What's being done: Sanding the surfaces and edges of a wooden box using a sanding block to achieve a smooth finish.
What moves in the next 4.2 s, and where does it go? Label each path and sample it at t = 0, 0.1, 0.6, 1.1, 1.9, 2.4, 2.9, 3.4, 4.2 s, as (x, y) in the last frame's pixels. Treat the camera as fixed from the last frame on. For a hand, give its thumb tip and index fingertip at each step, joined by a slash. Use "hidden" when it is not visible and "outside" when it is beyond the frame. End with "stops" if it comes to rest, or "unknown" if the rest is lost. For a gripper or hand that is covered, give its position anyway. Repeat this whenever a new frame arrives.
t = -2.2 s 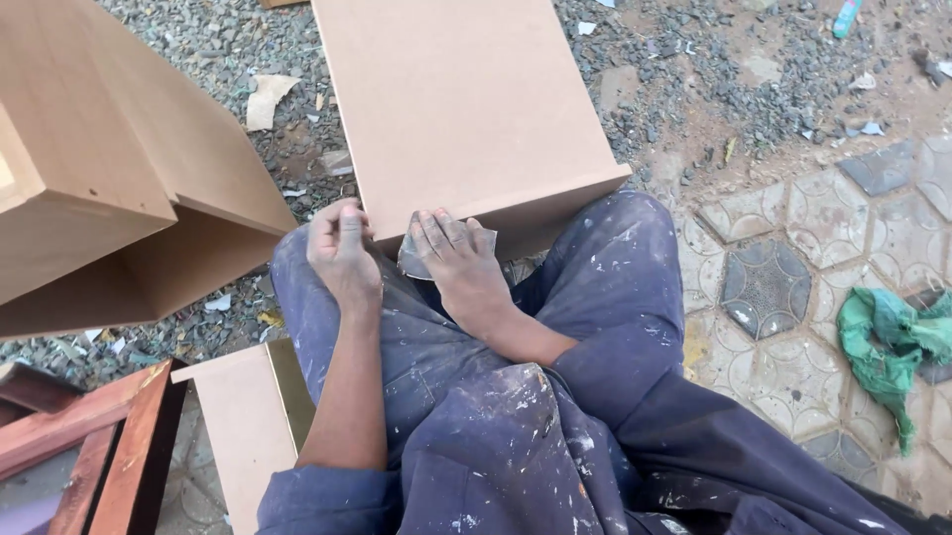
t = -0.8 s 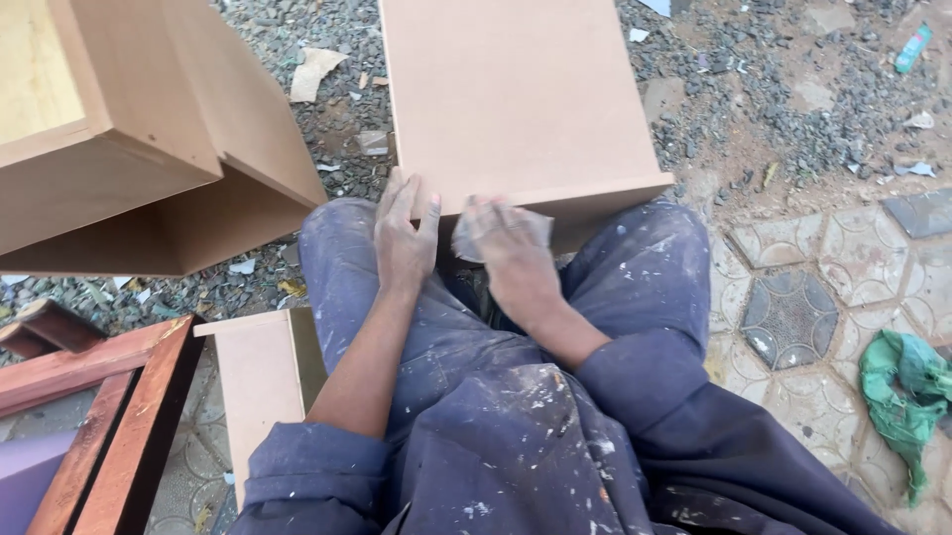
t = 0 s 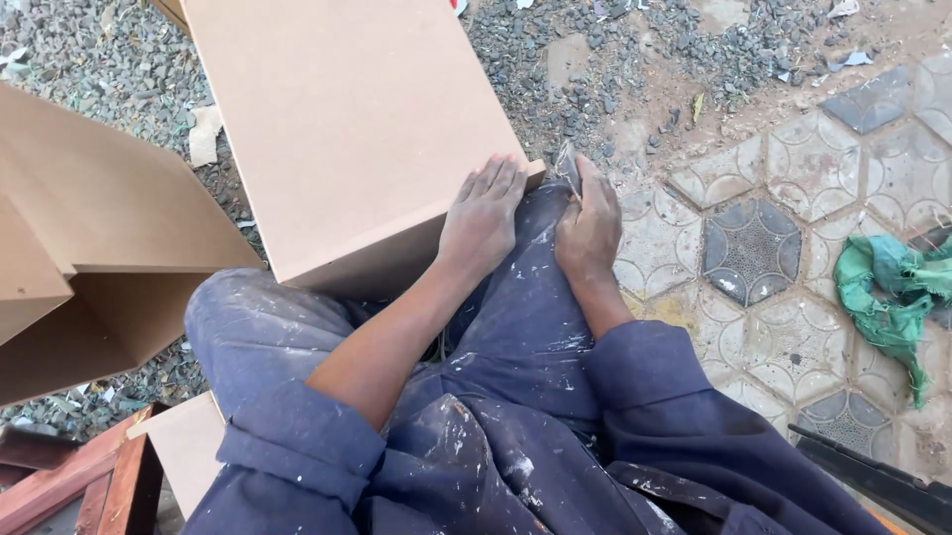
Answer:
open wooden drawer box: (357, 134) (349, 133) (343, 129) (347, 131) (357, 129) (371, 140) (376, 147) (382, 152) (384, 163)
gray sanding block: (570, 171) (571, 173) (568, 180) (566, 181) (581, 183) (577, 185) (571, 186) (560, 191) (558, 199)
left hand: (505, 207)/(523, 170) (520, 191)/(538, 159) (538, 168)/(534, 173) (541, 177)/(545, 159) (545, 195)/(551, 178) (514, 235)/(513, 193) (427, 281)/(403, 233) (434, 271)/(393, 237) (404, 301)/(358, 252)
right hand: (576, 200)/(577, 157) (575, 201)/(578, 157) (574, 205)/(572, 162) (565, 201)/(571, 166) (576, 200)/(587, 166) (573, 201)/(582, 169) (570, 205)/(577, 172) (562, 210)/(562, 178) (562, 219)/(561, 187)

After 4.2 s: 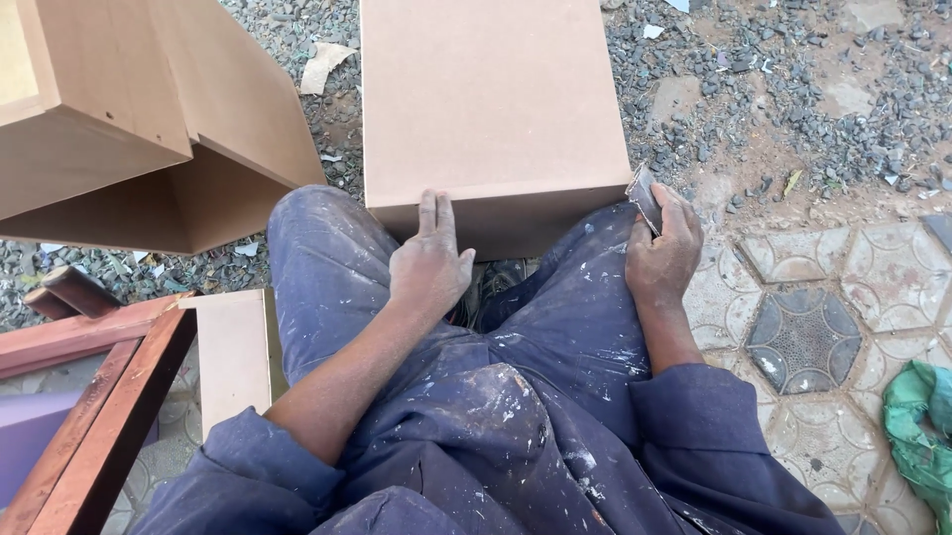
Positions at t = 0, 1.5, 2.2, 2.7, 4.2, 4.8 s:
open wooden drawer box: (491, 119) (473, 115) (472, 113) (477, 102) (478, 64) (457, 50)
gray sanding block: (644, 199) (634, 201) (503, 200) (495, 210) (684, 187) (666, 184)
left hand: (467, 254)/(439, 196) (493, 253)/(469, 197) (398, 207)/(376, 191) (386, 198)/(382, 195) (613, 187)/(598, 177) (625, 80)/(595, 79)
right hand: (641, 220)/(652, 188) (632, 223)/(639, 194) (506, 225)/(486, 186) (494, 232)/(468, 204) (703, 180)/(710, 173) (676, 180)/(681, 173)

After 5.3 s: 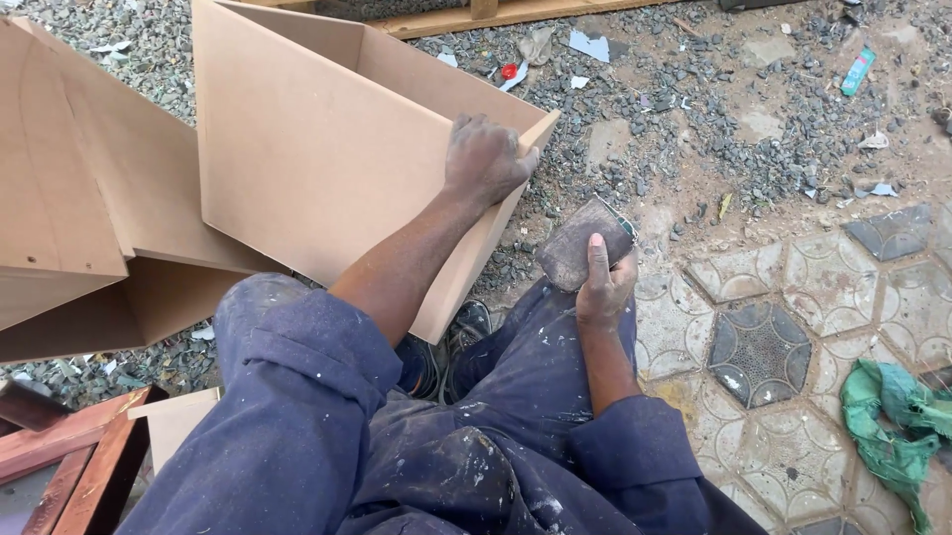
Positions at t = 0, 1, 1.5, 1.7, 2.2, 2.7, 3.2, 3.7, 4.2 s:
open wooden drawer box: (357, 149) (361, 180) (357, 150) (351, 153) (355, 155) (364, 151) stops
gray sanding block: (583, 245) (453, 189) (469, 171) (461, 173) (527, 170) (511, 154) (511, 169) (515, 168) (516, 156)
left hand: (536, 148)/(506, 153) (414, 172)/(384, 140) (425, 163)/(397, 143) (420, 165)/(392, 145) (429, 171)/(395, 144) (437, 184)/(394, 162) (410, 154)/(400, 163) (412, 168)/(397, 160) (413, 170)/(398, 163)
right hand: (593, 239)/(595, 237) (448, 181)/(463, 164) (467, 170)/(476, 156) (454, 183)/(468, 168) (532, 196)/(538, 160) (521, 206)/(508, 160) (517, 226)/(510, 176) (519, 220)/(509, 163) (508, 207)/(511, 148)

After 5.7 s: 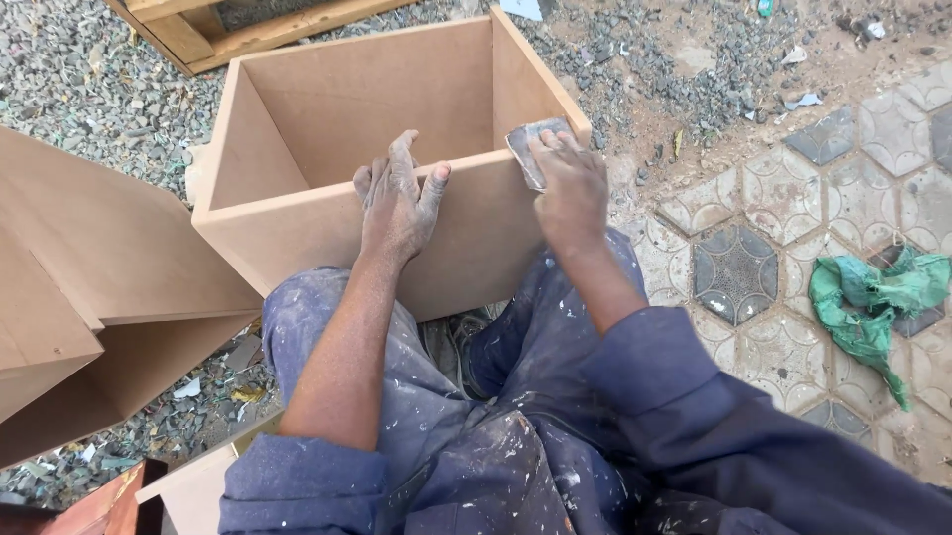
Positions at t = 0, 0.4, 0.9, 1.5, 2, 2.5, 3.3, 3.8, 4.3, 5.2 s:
open wooden drawer box: (394, 163) (393, 165) (392, 168) (400, 184) (416, 196) (421, 209) (429, 213) (433, 207) (427, 219) (435, 208)
gray sanding block: (538, 152) (532, 155) (479, 177) (450, 208) (555, 200) (565, 214) (436, 254) (441, 267) (420, 290) (456, 274)
left hand: (444, 164)/(412, 136) (440, 167)/(411, 133) (420, 162)/(398, 122) (413, 181)/(390, 144) (404, 249)/(377, 240) (415, 268)/(378, 258) (416, 274)/(370, 265) (418, 270)/(374, 270) (344, 241)/(340, 251) (285, 260)/(284, 271)
right hand: (557, 186)/(530, 141) (550, 203)/(523, 146) (500, 220)/(470, 170) (472, 260)/(444, 203) (547, 249)/(549, 194) (574, 250)/(562, 204) (465, 286)/(433, 255) (471, 306)/(436, 283) (440, 333)/(409, 282) (476, 314)/(448, 240)

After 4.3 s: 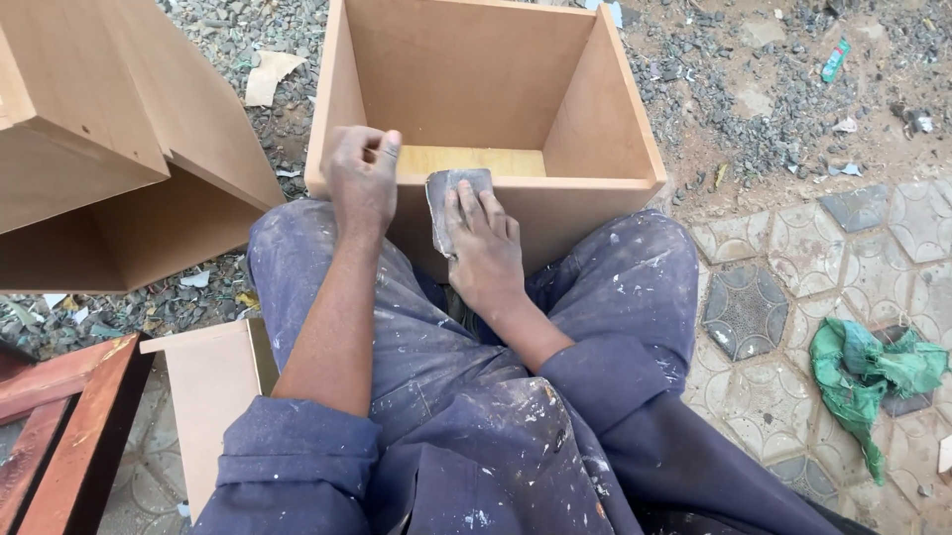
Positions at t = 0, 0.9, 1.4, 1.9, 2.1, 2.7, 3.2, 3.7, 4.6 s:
open wooden drawer box: (483, 137) (486, 137) (472, 136) (447, 130) (451, 131) (468, 137) (464, 136) (485, 144) (473, 144)
gray sanding block: (458, 208) (496, 201) (379, 210) (420, 200) (290, 191) (318, 197) (584, 197) (556, 220) (542, 232)
left hand: (397, 139)/(390, 148) (325, 151)/(320, 166) (317, 147)/(306, 164) (301, 157)/(306, 168) (309, 159)/(308, 160) (319, 147)/(312, 162) (403, 181)/(351, 165) (483, 248)/(453, 195) (417, 240)/(382, 194)
right hand: (466, 257)/(450, 197) (505, 246)/(498, 164) (369, 236)/(367, 189) (409, 217)/(404, 157) (282, 212)/(263, 156) (314, 234)/(289, 174) (547, 212)/(605, 140) (516, 245)/(569, 168) (507, 255)/(547, 179)

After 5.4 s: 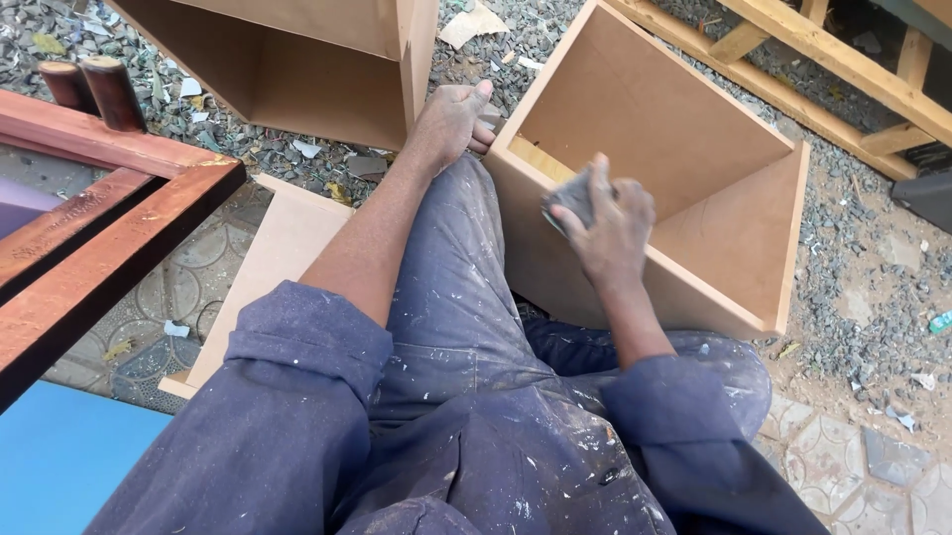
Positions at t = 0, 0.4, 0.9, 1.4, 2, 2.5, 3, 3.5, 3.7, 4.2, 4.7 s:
open wooden drawer box: (647, 181) (643, 180) (641, 169) (640, 162) (651, 175) (653, 173) (669, 181) (682, 204) (679, 201) (669, 204) (680, 206)
gray sanding block: (573, 202) (532, 176) (546, 180) (545, 176) (493, 150) (675, 264) (580, 227) (662, 271) (642, 268) (633, 247) (651, 252)
left hand: (481, 85)/(490, 117) (468, 64)/(488, 109) (484, 67)/(492, 110) (479, 63)/(483, 118) (457, 53)/(473, 67) (499, 96)/(493, 130) (525, 126)/(518, 121) (602, 239)/(594, 210) (584, 241)/(596, 205) (536, 191)/(525, 141) (544, 190)/(532, 141)
right hand: (554, 208)/(598, 160) (519, 187)/(541, 131) (523, 189)/(555, 132) (524, 180)/(557, 124) (483, 149)/(521, 110) (656, 265)/(703, 248) (599, 260)/(601, 209) (665, 304)/(662, 263) (647, 302)/(655, 245) (636, 274)/(637, 231) (657, 273)/(649, 235)

